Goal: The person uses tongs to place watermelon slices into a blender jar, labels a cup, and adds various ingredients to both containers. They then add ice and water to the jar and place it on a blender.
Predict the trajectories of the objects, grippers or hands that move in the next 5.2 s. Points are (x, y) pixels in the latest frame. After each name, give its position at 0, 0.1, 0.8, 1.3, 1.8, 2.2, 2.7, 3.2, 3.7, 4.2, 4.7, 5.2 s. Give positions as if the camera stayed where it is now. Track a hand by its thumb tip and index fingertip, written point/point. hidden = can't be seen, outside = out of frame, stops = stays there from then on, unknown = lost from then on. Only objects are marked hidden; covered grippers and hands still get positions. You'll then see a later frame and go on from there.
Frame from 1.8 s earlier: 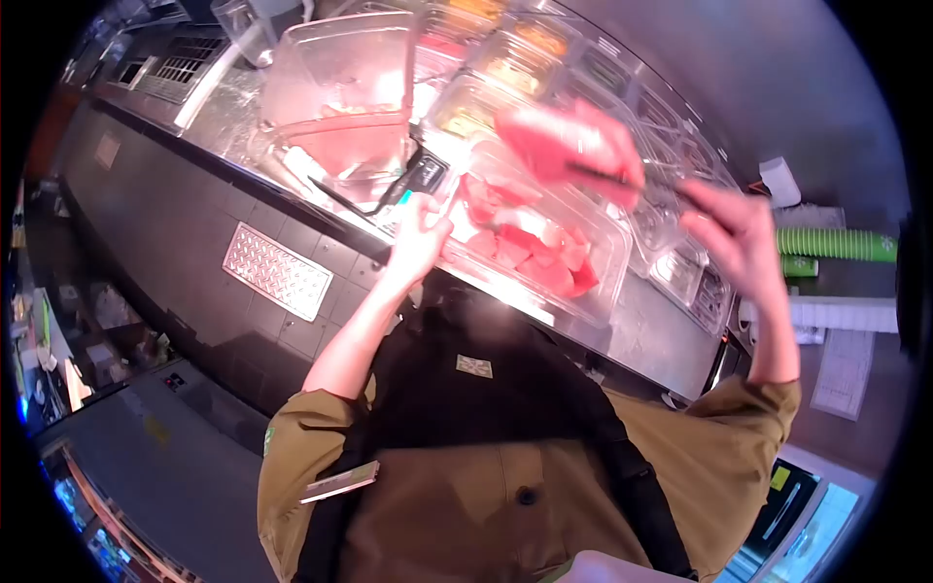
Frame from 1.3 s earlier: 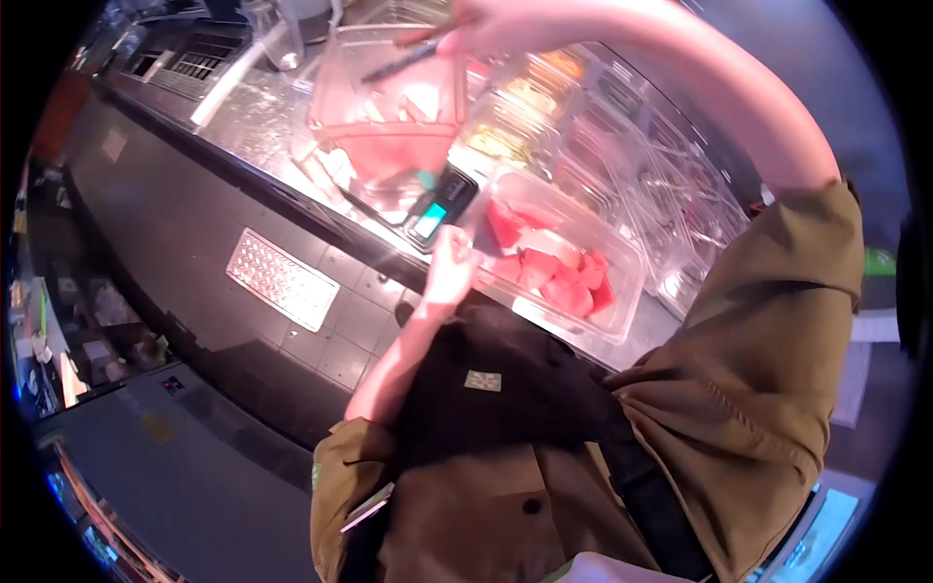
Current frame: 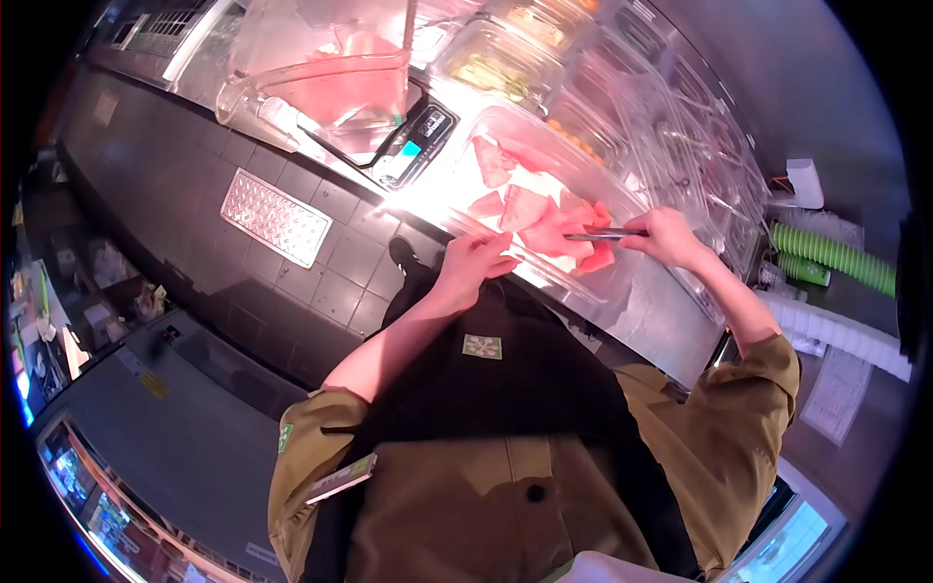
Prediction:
metal tongs: (606, 233) (615, 233) outside (595, 195) (532, 156) outside (520, 183) (548, 172) outside (643, 178) (538, 269) (688, 312)
large clear tub of watermelon: (542, 207) (543, 207) (550, 204) (538, 204) (531, 204) (537, 202) (528, 193) (528, 198) (545, 205) (561, 205) (556, 207) (561, 213)
large clear tub lid: (649, 146) (649, 146) (649, 146) (649, 146) (649, 146) (649, 146) (649, 146) (649, 146) (660, 140) (667, 137) (590, 186) (562, 196)
bunch of watermelon slices: (557, 230) (557, 223) (349, 22) (336, 42) hidden hidden hidden hidden hidden hidden hidden hidden
watermelon slice: hidden hidden (528, 150) (528, 150) (498, 149) outside hidden hidden hidden hidden hidden hidden
watermelon slice: hidden hidden hidden hidden hidden (483, 165) (485, 168) (495, 142) hidden hidden hidden hidden
left hand: (506, 237)/(509, 242) (507, 235)/(508, 240) (508, 227)/(508, 231) (469, 203)/(460, 203) (469, 204)/(455, 201) (470, 197)/(454, 195) (453, 202)/(447, 201) (458, 203)/(452, 202) (453, 210)/(453, 206) (502, 231)/(495, 231) (438, 209)/(482, 221) (536, 227)/(522, 226)
right hand: (627, 243)/(628, 234) (638, 248)/(642, 239) outside (611, 219)/(626, 218) (561, 172)/(568, 171) (566, 14)/(564, 8) (544, 208)/(564, 198) (575, 195)/(582, 177) (592, 58)/(615, 16) (651, 180)/(660, 177) (590, 247)/(588, 237) (654, 310)/(656, 314)

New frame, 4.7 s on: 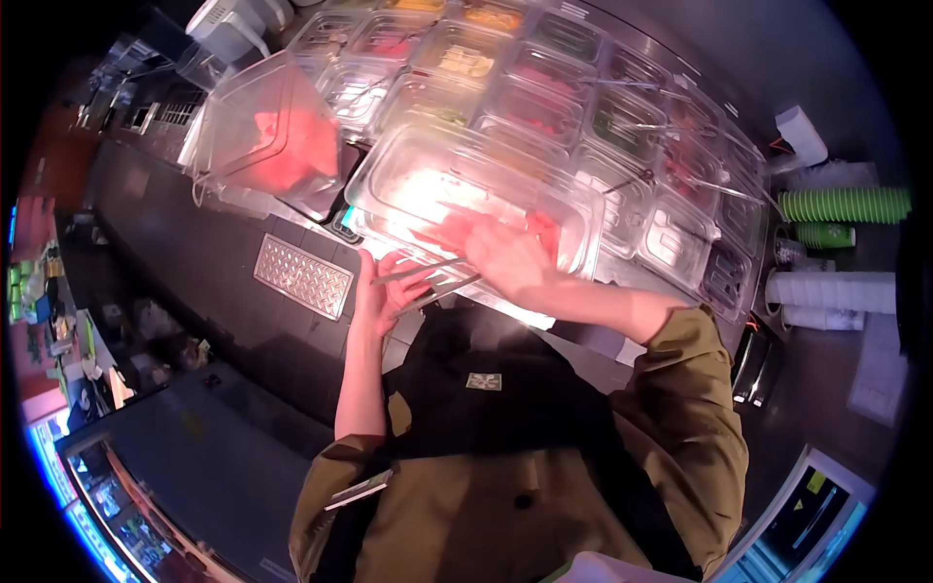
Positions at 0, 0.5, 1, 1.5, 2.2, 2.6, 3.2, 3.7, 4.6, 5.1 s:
metal tongs: (430, 283) (645, 307) (608, 417) (582, 470) (612, 501) (596, 465) (810, 440) (825, 382) (839, 393) (799, 189)
large clear tub of watermelon: (474, 226) (476, 230) (473, 289) (460, 404) (599, 304) hidden hidden hidden hidden hidden
large clear tub lid: (478, 197) (482, 217) (477, 279) (464, 394) hidden hidden hidden hidden hidden hidden
stainless steel fridge door: hidden (587, 365) (580, 365) (598, 438) (617, 436) (622, 419) hidden hidden hidden hidden
large frosted plastic cup: hidden hidden hidden hidden hidden hidden hidden (871, 193) (853, 125) (336, 338)
left hand: (361, 247)/(405, 252) (446, 248)/(447, 250) (422, 314)/(421, 308) (419, 419)/(415, 415) (570, 284)/(573, 286) (554, 422)/(551, 423) (879, 251)/(879, 246) unknown
right hand: (485, 254)/(478, 245) (601, 311)/(607, 315) (573, 345)/(572, 348) (564, 462)/(556, 462) (589, 500)/(592, 512) (580, 463)/(580, 473) (805, 422)/(806, 426) (830, 384)/(836, 385) (826, 389)/(834, 390) (793, 231)/(805, 199)

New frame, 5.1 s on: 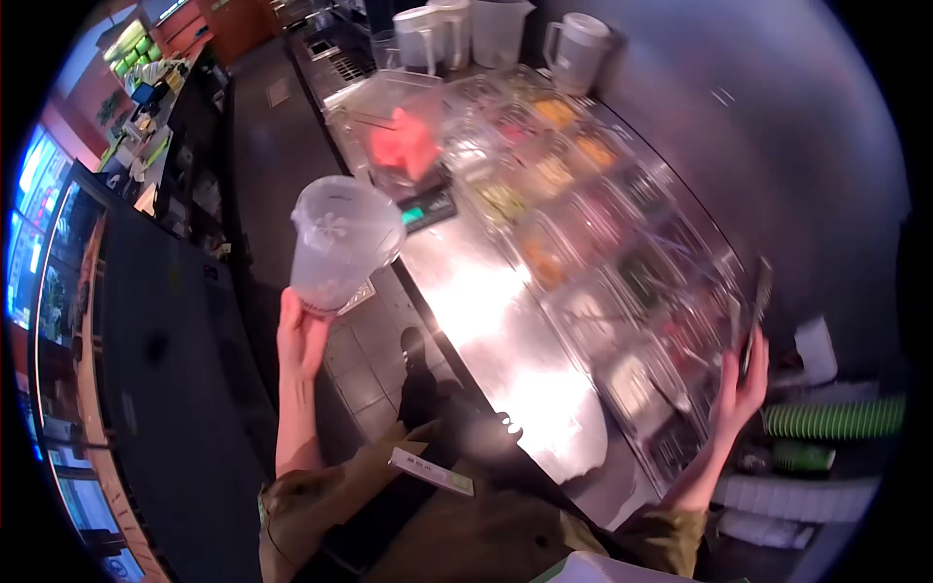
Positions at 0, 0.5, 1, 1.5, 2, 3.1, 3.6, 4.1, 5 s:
metal tongs: (751, 313) (389, 88) (392, 29) (394, 103) (395, 50) (393, 51) (367, 0) (536, 202) (682, 232)
large frosted plastic cup: (344, 240) (289, 182) (334, 109) (336, 119) (350, 104) (354, 110) (283, 72) (451, 239) (479, 271)
watermelon slice: hidden (375, 97) (365, 49) (332, 125) (333, 113) hidden hidden hidden hidden
watermelon slice: hidden hidden hidden (387, 103) (374, 60) (347, 113) hidden hidden hidden
watermelon slice: hidden hidden hidden hidden hidden (369, 65) (291, 73) hidden hidden
left hand: (293, 293)/(304, 284) (267, 174)/(279, 174) (296, 99)/(309, 101) (314, 106)/(328, 105) (319, 95)/(328, 96) (318, 107)/(331, 102) (279, 87)/(295, 79) (434, 237)/(447, 246) (640, 189)/(641, 190)
right hand: (735, 354)/(755, 325) (404, 76)/(403, 71) (416, 16)/(400, 4) (410, 100)/(413, 98) (401, 41)/(408, 31) (401, 40)/(407, 35) (360, 14)/(391, 29) (494, 220)/(492, 239) (681, 249)/(691, 258)

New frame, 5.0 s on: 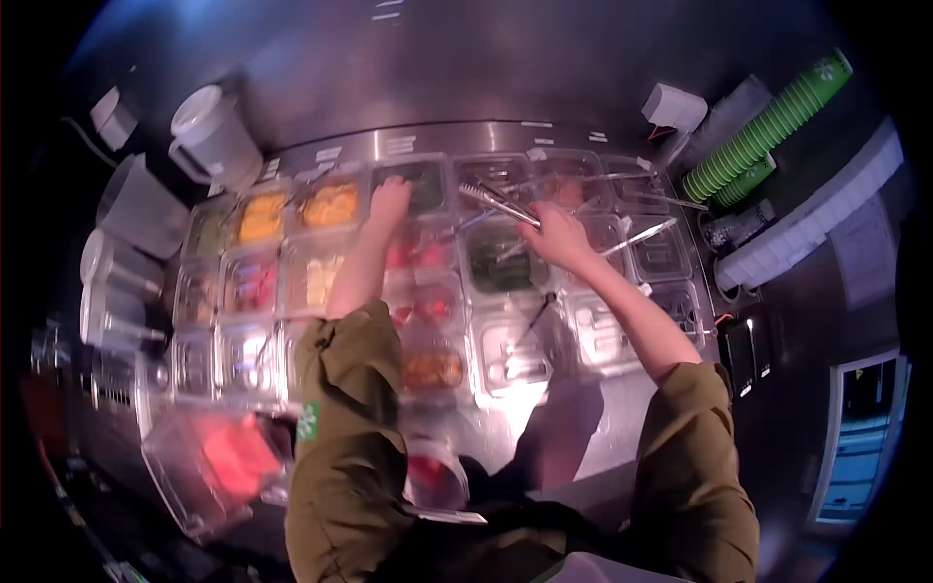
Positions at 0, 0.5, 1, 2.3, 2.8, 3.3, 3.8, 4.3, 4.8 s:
large frosted plastic cup: (433, 474) (433, 474) (433, 474) (433, 474) (433, 474) (400, 477) (520, 455) (732, 430) (648, 462)
white and green order label: hidden hidden hidden (735, 454) (743, 431) (734, 443) (761, 445) (741, 471) (646, 469)
label backing paper strip: hidden hidden hidden (762, 419) (757, 417) (750, 420) (764, 429) (790, 465) (734, 406)
clear lid of green ingredient pan: (408, 185) (417, 170) (445, 198) hidden hidden hidden hidden hidden hidden
left hand: (406, 194)/(406, 191) (402, 190)/(407, 173) (411, 70)/(416, 49) (645, 494)/(636, 491) (386, 548)/(390, 544) (359, 498)/(359, 484) (475, 491)/(472, 479) (742, 446)/(739, 446) (638, 493)/(637, 486)
right hand: (521, 224)/(534, 214) (476, 186)/(470, 166) (743, 399)/(746, 397) (759, 437)/(757, 427) (763, 429)/(763, 424) (755, 440)/(758, 431) (776, 459)/(777, 459) (772, 472)/(771, 459) (720, 427)/(724, 424)

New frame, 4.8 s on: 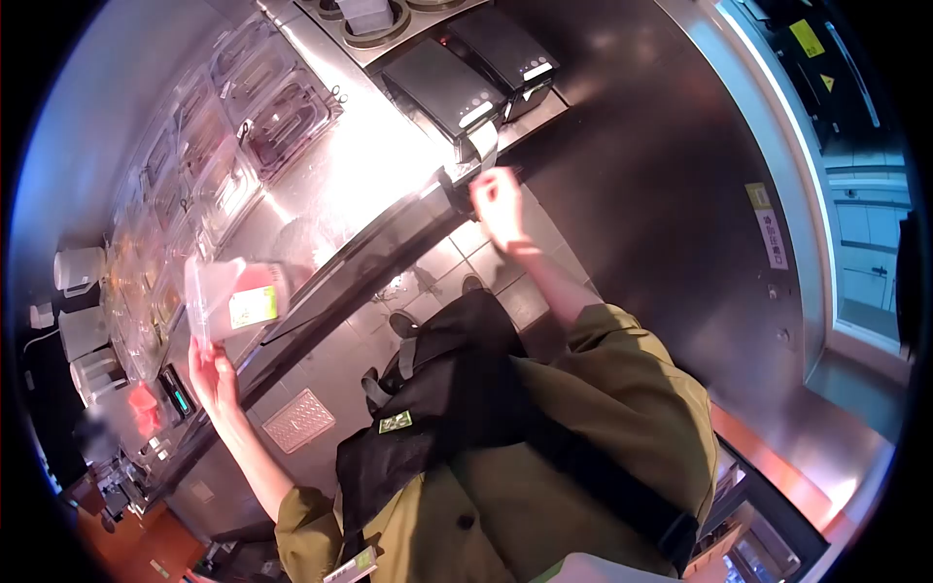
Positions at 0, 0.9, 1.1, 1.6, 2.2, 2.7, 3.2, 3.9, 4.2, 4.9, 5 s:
large frosted plastic cup: (233, 299) (201, 311) stops
clear plastic cup with flower print: hidden hidden hidden hidden outside (304, 67) (335, 155) (492, 147) (515, 153) (529, 172) (526, 176)
white and green order label: (254, 305) hidden hidden hidden hidden (227, 303) stops
white and green order label: hidden hidden hidden hidden hidden hidden hidden hidden (504, 141) (486, 104) (479, 72)
left hand: (192, 339)/(200, 331) (178, 96)/(172, 91) outside outside outside (273, 106)/(305, 99) (362, 173)/(348, 160) (484, 166)/(493, 141) (512, 198)/(508, 149) (509, 211)/(504, 166) (509, 217)/(504, 175)
right hand: (473, 188)/(478, 180) (491, 127)/(495, 123) (491, 131)/(495, 126) (491, 124)/(491, 116) (475, 144)/(482, 150) (523, 150)/(517, 156) (495, 147)/(503, 141) (503, 132)/(499, 130) (506, 133)/(505, 131) (498, 92)/(494, 88) (506, 63)/(500, 58)

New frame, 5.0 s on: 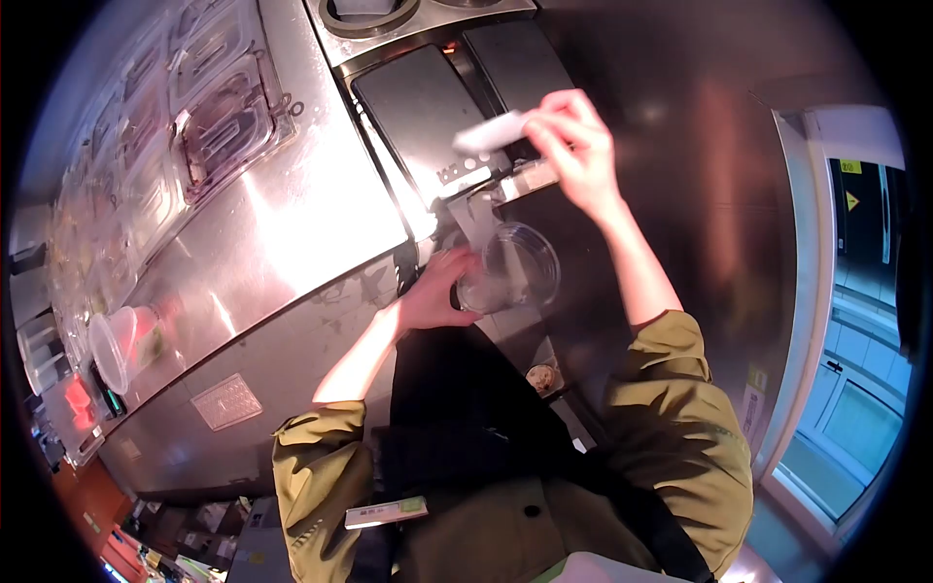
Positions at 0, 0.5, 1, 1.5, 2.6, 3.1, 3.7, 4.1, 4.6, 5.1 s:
clear plastic cup with flower print: (509, 270) (375, 361) (216, 379) (59, 422) (82, 262) (83, 264) (83, 260) (48, 357) (110, 504) (72, 440)
white and green order label: (490, 133) (415, 396) (225, 424) hidden hidden hidden hidden hidden (112, 495) (76, 436)
long-handled measuring spoon: hidden hidden hidden hidden (173, 199) (170, 191) (188, 185) (178, 198) hidden hidden
small clear ingredient pan lid: (146, 192) (146, 192) (146, 192) (146, 192) (146, 192) (146, 192) (146, 192) (150, 114) (136, 191) hidden
left hand: (475, 317)/(482, 261) (401, 422)/(394, 358) (253, 403)/(203, 371) (79, 458)/(66, 416) (92, 286)/(68, 250) (96, 280)/(75, 236) (91, 274)/(74, 241) (56, 365)/(45, 351) (110, 505)/(113, 511) (76, 440)/(74, 446)
right hand: (535, 130)/(529, 119) (488, 433)/(481, 443) (225, 461)/(193, 458) (66, 369)/(61, 347) (162, 192)/(158, 188) (151, 169)/(154, 170) (167, 163)/(177, 158) (136, 131)/(134, 119) (122, 207)/(113, 192) (43, 365)/(42, 359)

